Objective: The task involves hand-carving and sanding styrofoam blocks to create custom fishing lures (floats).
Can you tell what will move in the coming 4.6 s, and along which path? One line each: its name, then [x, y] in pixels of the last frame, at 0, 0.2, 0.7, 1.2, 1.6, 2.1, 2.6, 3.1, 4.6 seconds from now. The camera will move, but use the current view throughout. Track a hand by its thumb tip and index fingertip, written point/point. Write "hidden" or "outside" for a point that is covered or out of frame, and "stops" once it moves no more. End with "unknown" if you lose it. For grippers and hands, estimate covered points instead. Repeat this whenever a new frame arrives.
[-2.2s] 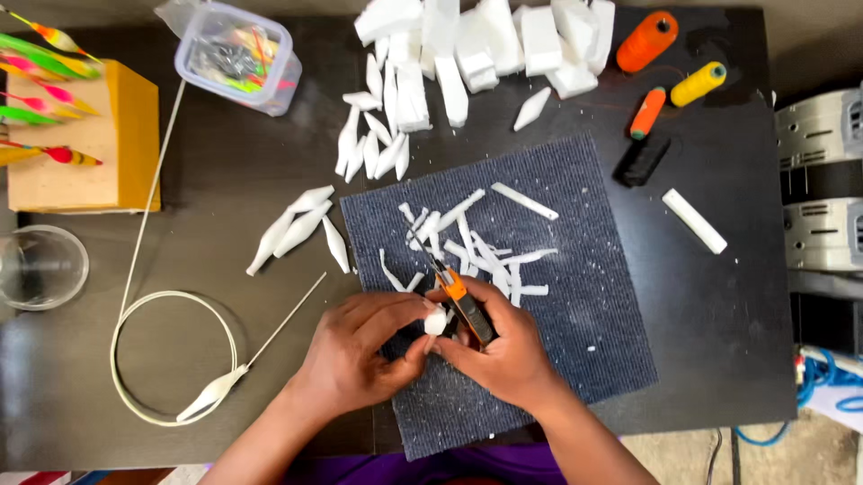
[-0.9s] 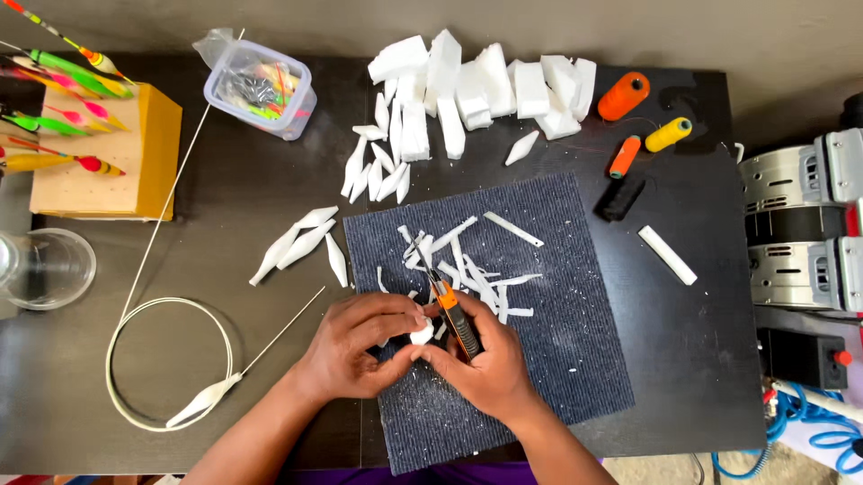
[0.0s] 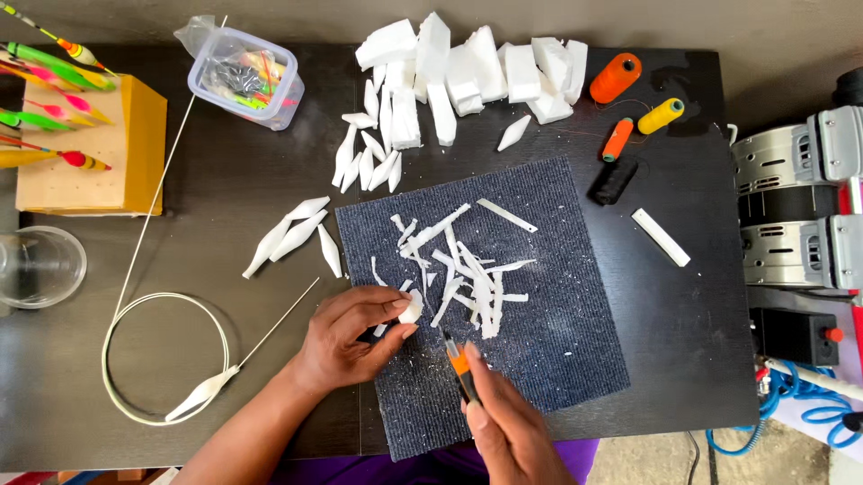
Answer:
orange and black utility knife: [461, 368] [456, 383] [450, 378] [440, 357] [442, 372] [436, 357] [436, 346] [434, 339] [442, 341]
right hand: [478, 411]/[474, 343] [474, 425]/[465, 371] [465, 416]/[459, 369] [454, 402]/[447, 345] [458, 412]/[449, 358] [452, 394]/[443, 343] [450, 387]/[444, 332] [452, 378]/[442, 328] [458, 378]/[448, 325]

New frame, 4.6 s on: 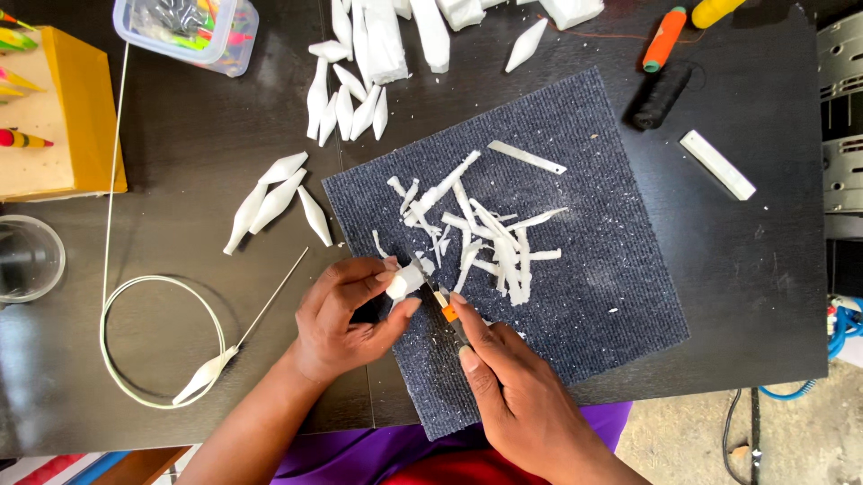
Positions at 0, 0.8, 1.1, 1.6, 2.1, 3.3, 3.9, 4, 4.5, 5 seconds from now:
orange and black utility knife: [449, 313] [459, 312] [459, 303] [485, 315] [471, 316] [444, 325] [437, 339] [425, 334] [453, 329] [433, 341]
partly carved white styrofoam piece: [407, 279] [413, 279] [417, 278] [391, 255] [388, 259] [348, 248] [325, 252] [327, 253] [386, 269] [387, 265]
left hand: [405, 299]/[386, 276] [413, 296]/[394, 288] [417, 297]/[394, 291] [382, 266]/[358, 246] [370, 269]/[375, 247] [349, 268]/[344, 263] [317, 260]/[305, 252] [316, 262]/[305, 253] [385, 283]/[382, 278] [383, 280]/[379, 275]
right hand: [469, 356]/[456, 294] [479, 353]/[461, 294] [475, 346]/[462, 285] [504, 364]/[494, 302] [491, 361]/[486, 298] [457, 379]/[457, 310] [462, 377]/[464, 307] [441, 381]/[435, 316] [465, 382]/[465, 310] [451, 393]/[447, 319]

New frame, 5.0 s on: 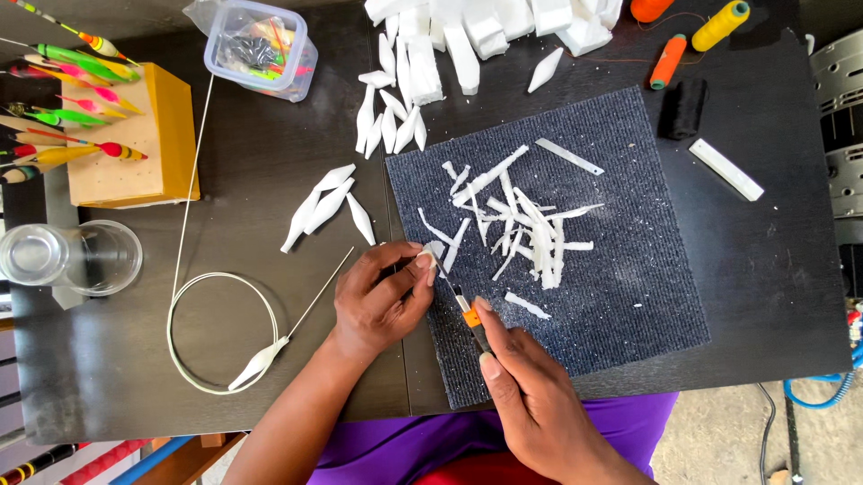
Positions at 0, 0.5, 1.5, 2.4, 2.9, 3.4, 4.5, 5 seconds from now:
orange and black utility knife: [472, 319] [471, 322] [472, 310] [472, 305] [471, 304] [473, 301] [467, 279] [477, 283]
right hand: [489, 364]/[483, 301] [493, 365]/[478, 304] [490, 352]/[475, 291] [489, 341]/[473, 285] [489, 339]/[475, 284] [489, 337]/[475, 282] [481, 315]/[472, 265] [490, 318]/[482, 267]

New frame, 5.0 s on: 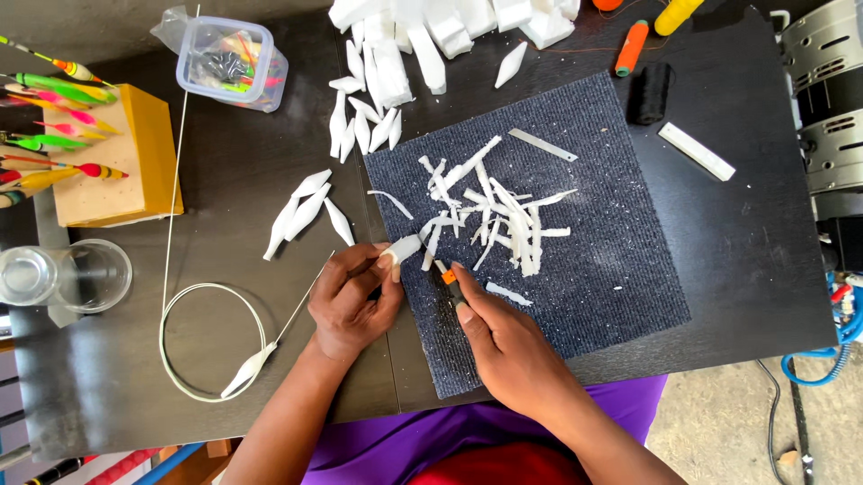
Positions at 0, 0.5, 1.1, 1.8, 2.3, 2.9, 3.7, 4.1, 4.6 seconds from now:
orange and black utility knife: [449, 278] [503, 294] [455, 307] [467, 288] [488, 273] [498, 266] [495, 268] stops
partly carved white styrofoam piece: [401, 249] [388, 285] [370, 332] [396, 316] [396, 267] [436, 257] [400, 245] [414, 268] [399, 258]
left hand: [391, 267]/[385, 264] [404, 296]/[416, 282] [364, 331]/[362, 308] [399, 319]/[389, 282] [392, 275]/[377, 239] [421, 282]/[412, 258] [409, 263]/[365, 201] [392, 284]/[405, 263] [394, 271]/[386, 244]
right hand: [461, 311]/[454, 262] [508, 308]/[487, 298] [470, 331]/[454, 291] [491, 301]/[485, 267] [502, 308]/[493, 263] [513, 299]/[503, 254] [511, 302]/[499, 258] [514, 300]/[502, 256] [510, 306]/[498, 258]

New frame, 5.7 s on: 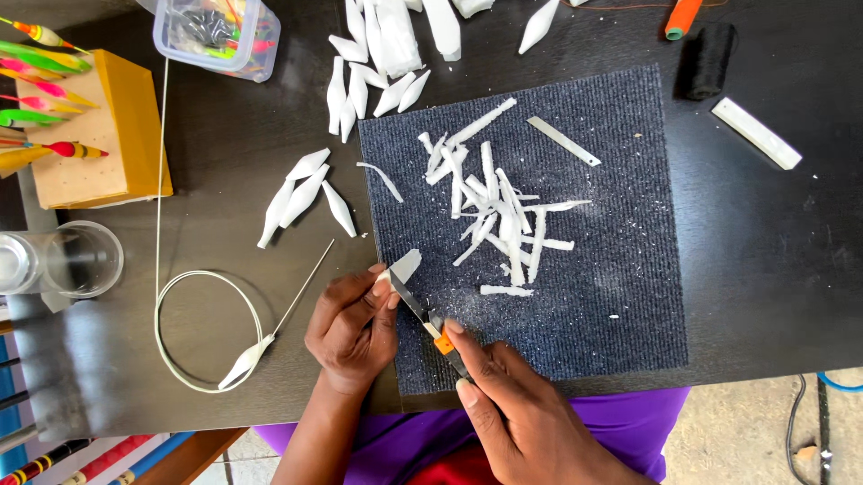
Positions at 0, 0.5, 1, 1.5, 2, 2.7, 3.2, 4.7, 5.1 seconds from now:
orange and black utility knife: [445, 345] [438, 333] [433, 331] [432, 328] [435, 322] [423, 296] [424, 293] [445, 302] [461, 310]
right hand: [467, 391]/[454, 323] [459, 380]/[443, 316] [453, 375]/[440, 314] [449, 374]/[440, 311] [452, 367]/[443, 303] [439, 339]/[430, 282] [441, 333]/[431, 276] [461, 342]/[450, 283] [477, 352]/[469, 291]

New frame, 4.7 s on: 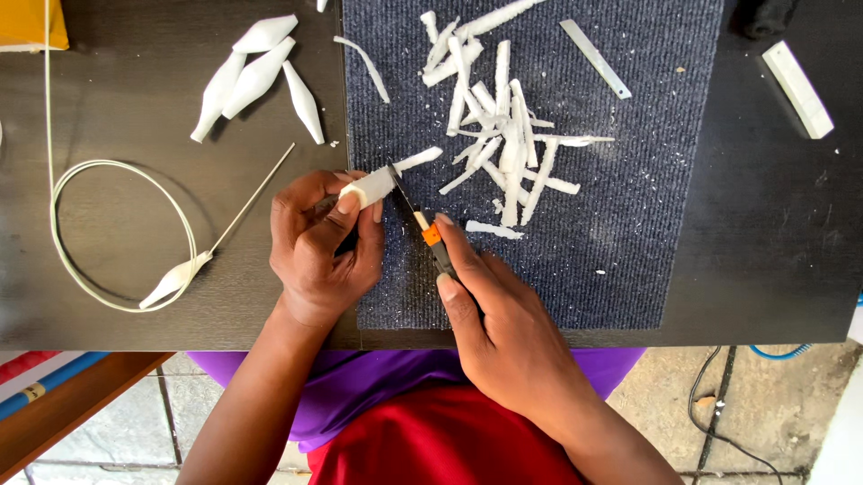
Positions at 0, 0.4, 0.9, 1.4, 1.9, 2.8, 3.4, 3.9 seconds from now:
orange and black utility knife: [431, 236] [449, 248] [421, 271] [411, 276] [407, 269] [406, 255] [417, 260] [424, 256]
left hand: [367, 203]/[348, 203] [365, 201]/[346, 201] [359, 214]/[346, 203] [358, 217]/[348, 210] [356, 220]/[352, 209] [363, 218]/[353, 210] stops
right hand: [446, 284]/[440, 215] [463, 298]/[460, 228] [437, 329]/[436, 250] [428, 336]/[427, 255] [426, 328]/[422, 250] [423, 315]/[417, 236] [434, 316]/[428, 239] [438, 311]/[432, 236]

